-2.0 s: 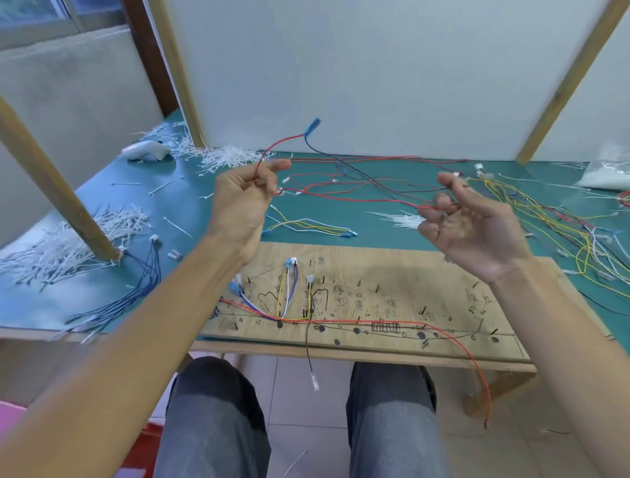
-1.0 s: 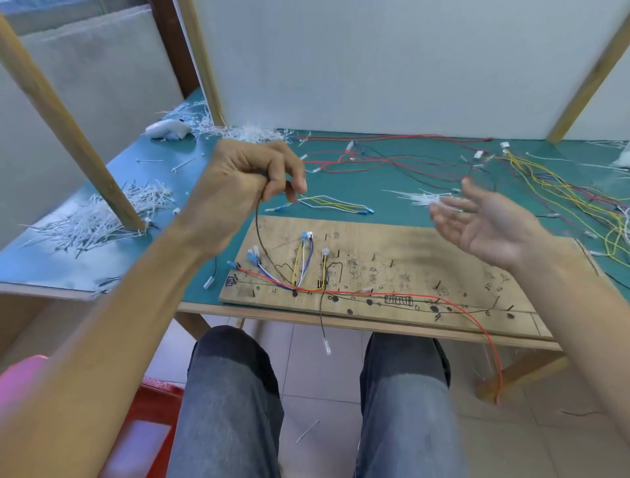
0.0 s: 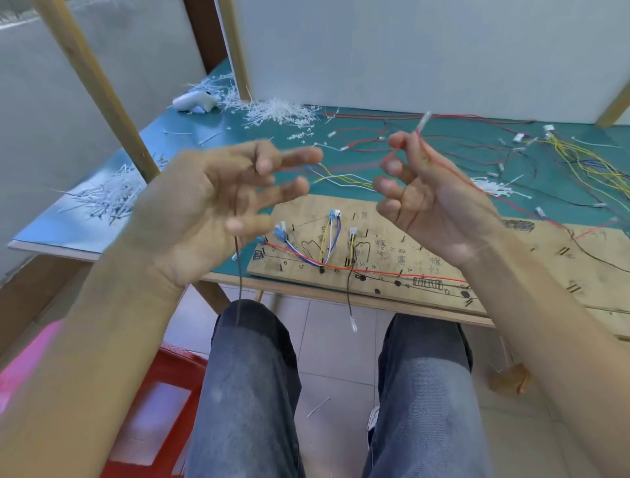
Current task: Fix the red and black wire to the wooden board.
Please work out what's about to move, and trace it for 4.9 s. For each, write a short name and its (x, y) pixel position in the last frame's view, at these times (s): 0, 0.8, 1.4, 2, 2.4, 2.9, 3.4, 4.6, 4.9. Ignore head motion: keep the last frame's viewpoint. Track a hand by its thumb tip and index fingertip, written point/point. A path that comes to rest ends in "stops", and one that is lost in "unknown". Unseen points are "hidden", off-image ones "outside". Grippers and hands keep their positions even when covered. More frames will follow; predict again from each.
red and black wire: (404, 151) (398, 293) (404, 301) (397, 283) (392, 289) (399, 284) (399, 287) (399, 309) (449, 276)
left hand: (269, 191)/(264, 180) (274, 264)/(289, 261) (293, 302)/(318, 271) (305, 306)/(330, 270) (310, 304)/(331, 274) (306, 292)/(329, 275) (307, 287)/(334, 260) (330, 285)/(336, 277) (327, 289)/(344, 265)
right hand: (406, 139)/(390, 147) (378, 246)/(378, 256) (386, 255)/(391, 267) (354, 221)/(357, 227) (348, 219)/(354, 220) (351, 221)/(354, 225) (351, 223)/(359, 227) (385, 315)/(369, 265) (500, 274)/(466, 280)

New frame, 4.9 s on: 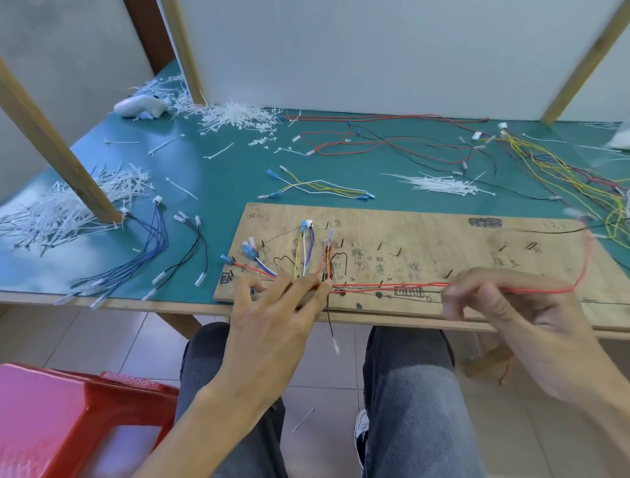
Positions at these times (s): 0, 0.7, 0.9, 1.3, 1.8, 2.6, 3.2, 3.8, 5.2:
red and black wire: (433, 286) (474, 290) (444, 307) (408, 318) (443, 277) (429, 290) (424, 288) (425, 289) (417, 288)
left hand: (305, 307)/(321, 280) (318, 317)/(333, 277) (319, 319)/(333, 276) (319, 321)/(332, 277) (314, 323)/(322, 276) (316, 315)/(327, 278) (309, 320)/(317, 281) (309, 316)/(317, 279) (319, 338)/(337, 296)
right hand: (488, 286)/(453, 291) (560, 293)/(521, 285) (557, 323)/(508, 344) (391, 331)/(411, 322) (448, 274)/(462, 284) (465, 295)/(453, 290) (493, 314)/(462, 297) (501, 323)/(464, 302) (434, 310)/(442, 295)

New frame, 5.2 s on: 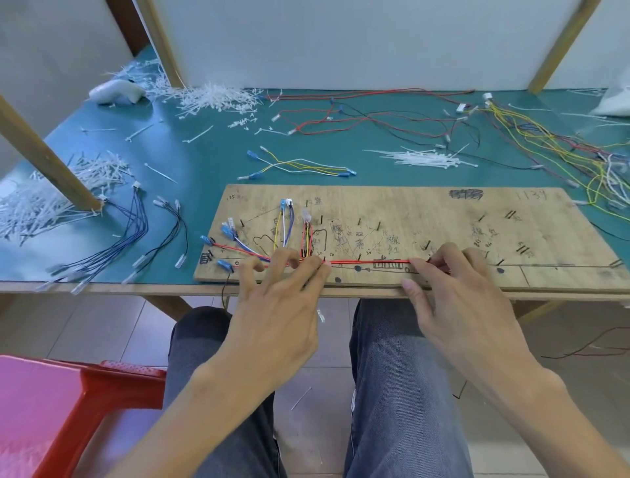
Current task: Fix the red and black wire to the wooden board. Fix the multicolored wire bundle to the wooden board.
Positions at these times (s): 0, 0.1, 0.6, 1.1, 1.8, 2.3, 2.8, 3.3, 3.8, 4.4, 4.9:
multicolored wire bundle: (556, 148) (556, 148) (556, 148) (556, 148) (556, 148) (556, 148) (556, 148) (556, 148) (556, 148) (553, 84) (593, 53)
left hand: (300, 312)/(317, 271) (298, 311)/(319, 274) (299, 303)/(323, 260) (307, 303)/(321, 254) (325, 327)/(350, 292) (347, 327)/(369, 309) (345, 293)/(362, 275) (398, 204)/(383, 206) (407, 214)/(384, 204) (407, 213)/(388, 200) (407, 213)/(389, 200)
right hand: (412, 280)/(422, 265) (410, 279)/(422, 266) (419, 274)/(428, 261) (414, 279)/(427, 263) (431, 255)/(431, 249) (395, 191)/(393, 203) (380, 189)/(380, 200) (421, 163)/(418, 171) (513, 108)/(508, 103) (489, 115)/(492, 109) (535, 51)/(532, 53)

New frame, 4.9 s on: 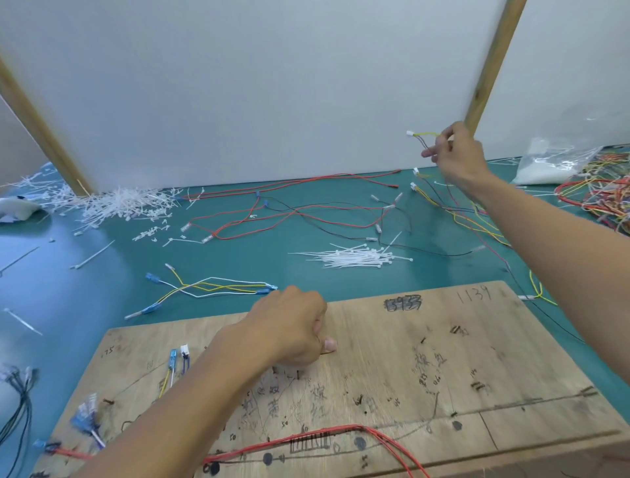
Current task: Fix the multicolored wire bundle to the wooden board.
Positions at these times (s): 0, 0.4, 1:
multicolored wire bundle: (482, 212) (510, 216) (568, 234)
right hand: (442, 141)/(440, 143) (468, 115)/(466, 116) (496, 64)/(474, 76)

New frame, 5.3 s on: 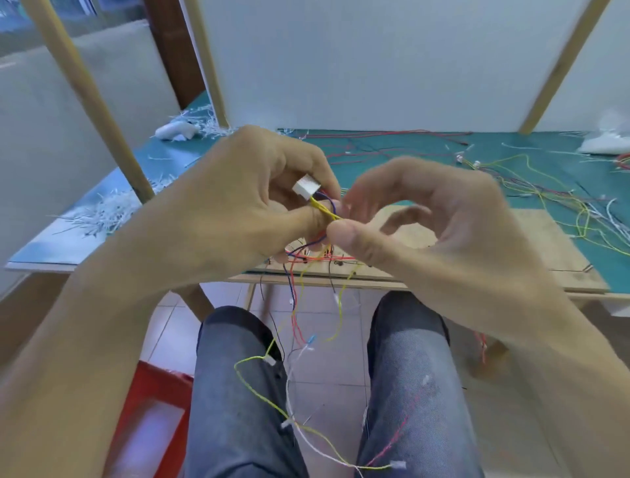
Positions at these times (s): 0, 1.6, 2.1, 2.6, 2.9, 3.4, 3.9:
multicolored wire bundle: (300, 315) (348, 169) (302, 221) (280, 231) (274, 244) stops
right hand: (341, 217)/(355, 194) (371, 174)/(379, 204) (324, 222)/(331, 235) (288, 233)/(298, 241) (280, 242)/(290, 248) (293, 243)/(296, 250) (296, 239)/(297, 248)

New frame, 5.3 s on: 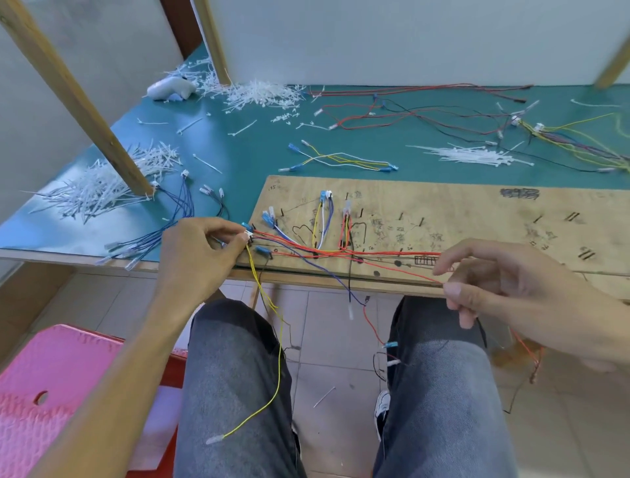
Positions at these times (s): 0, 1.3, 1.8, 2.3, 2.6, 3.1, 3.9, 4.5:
left hand: (248, 236)/(248, 234) (358, 304)/(377, 251) (361, 305)/(378, 257) (418, 298)/(395, 286) (391, 302)/(381, 304) (397, 318)/(378, 311) (408, 309)/(395, 320) (407, 293)/(399, 302)
right hand: (449, 288)/(438, 273) (450, 236)/(450, 240) (423, 213)/(427, 219) (420, 216)/(424, 219) (416, 217)/(419, 220) (404, 225)/(413, 220) (402, 230)/(408, 216) (406, 231)/(405, 223)

